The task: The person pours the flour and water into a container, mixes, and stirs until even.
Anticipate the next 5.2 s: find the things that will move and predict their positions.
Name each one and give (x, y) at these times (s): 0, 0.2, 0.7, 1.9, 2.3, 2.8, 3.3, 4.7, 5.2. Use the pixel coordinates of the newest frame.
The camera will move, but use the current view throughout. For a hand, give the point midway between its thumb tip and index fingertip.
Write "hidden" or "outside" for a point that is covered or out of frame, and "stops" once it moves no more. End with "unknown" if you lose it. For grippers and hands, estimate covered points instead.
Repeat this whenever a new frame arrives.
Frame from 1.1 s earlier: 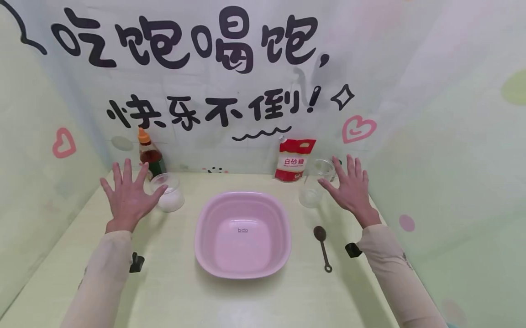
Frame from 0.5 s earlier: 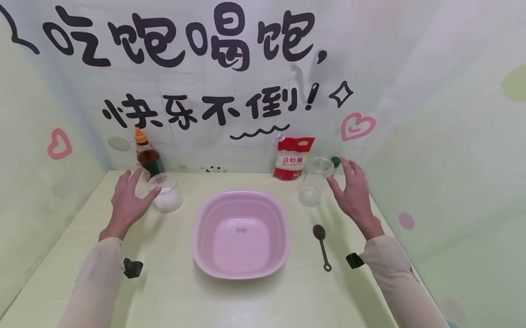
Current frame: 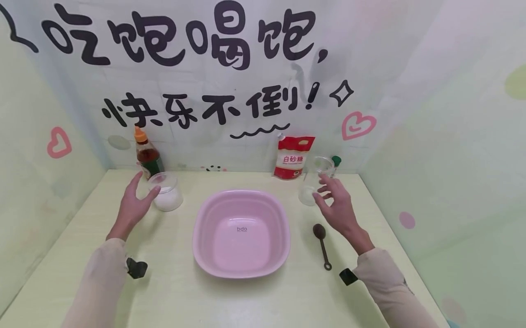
short clear jar of white powder: (166, 192) (166, 192) (166, 192) (166, 191) (167, 191) (167, 191) (170, 186) (207, 184) (218, 187)
left hand: (147, 178) (149, 179) (155, 179) (161, 182) (162, 182) (162, 182) (168, 179) (210, 187) (225, 195)
right hand: (317, 185) (305, 196) (290, 212) (283, 220) stops

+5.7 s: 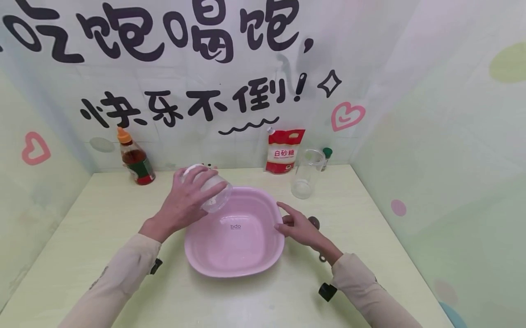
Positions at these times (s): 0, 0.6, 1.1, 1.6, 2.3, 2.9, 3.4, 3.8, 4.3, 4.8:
short clear jar of white powder: (209, 189) (212, 189) (219, 188) (223, 187) (222, 187) (222, 185) (222, 188) (214, 191) (203, 188) (201, 187)
left hand: (219, 199) (226, 202) (233, 201) (235, 201) (233, 200) (234, 202) (235, 205) (220, 191) (201, 178) (194, 175)

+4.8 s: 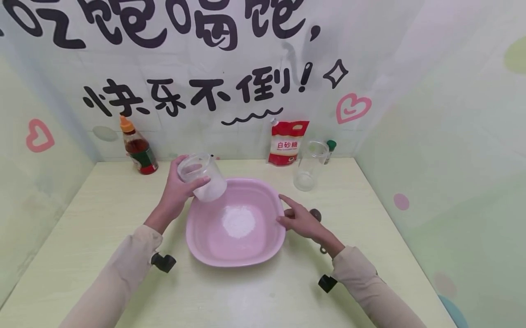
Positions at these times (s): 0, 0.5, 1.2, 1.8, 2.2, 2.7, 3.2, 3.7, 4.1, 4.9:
short clear jar of white powder: (204, 179) (200, 176) (169, 162) (157, 177) stops
left hand: (196, 166) (194, 163) (167, 152) (153, 168) (153, 171) (149, 171) (138, 167) (168, 186) (190, 213) (194, 218)

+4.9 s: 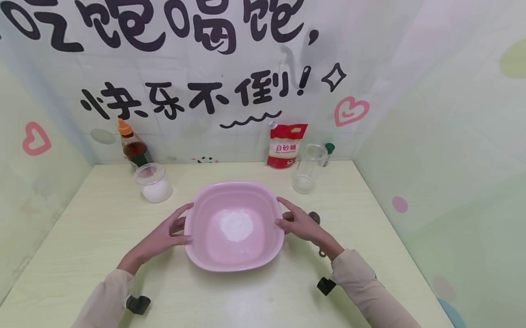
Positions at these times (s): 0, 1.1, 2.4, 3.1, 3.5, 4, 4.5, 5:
tall clear plastic water cup: (309, 169) (309, 169) (304, 167) (297, 172) (287, 183) (279, 192) (278, 198) (277, 199)
right hand: (276, 210) (321, 167) (310, 159) (298, 158) (283, 174) (272, 190) (270, 196) (269, 199)

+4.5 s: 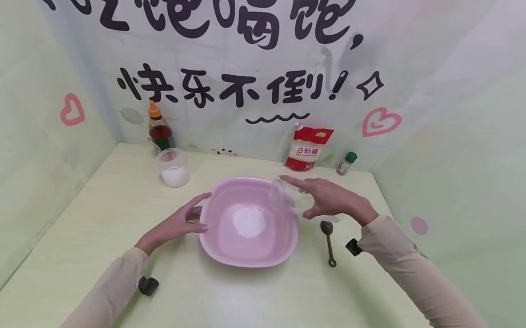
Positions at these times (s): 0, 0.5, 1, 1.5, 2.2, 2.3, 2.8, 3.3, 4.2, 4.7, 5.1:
tall clear plastic water cup: (305, 200) (303, 202) (300, 202) (299, 199) (299, 201) (299, 201) (301, 199) (299, 201) (299, 197) (300, 194) (302, 187)
right hand: (293, 198) (291, 201) (288, 202) (285, 198) (285, 200) (285, 201) (288, 199) (286, 201) (285, 198) (286, 190) (293, 177)

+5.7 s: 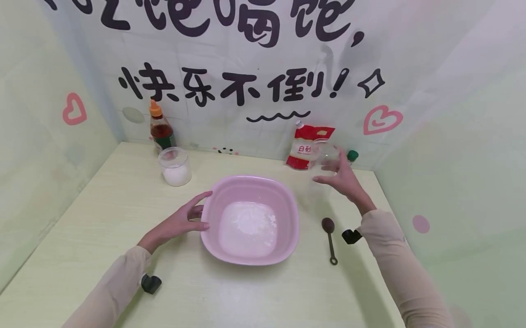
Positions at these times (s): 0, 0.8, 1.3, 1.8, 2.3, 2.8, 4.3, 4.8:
right hand: (324, 160) (332, 166) (333, 169) (345, 185) (337, 221) (334, 244) stops

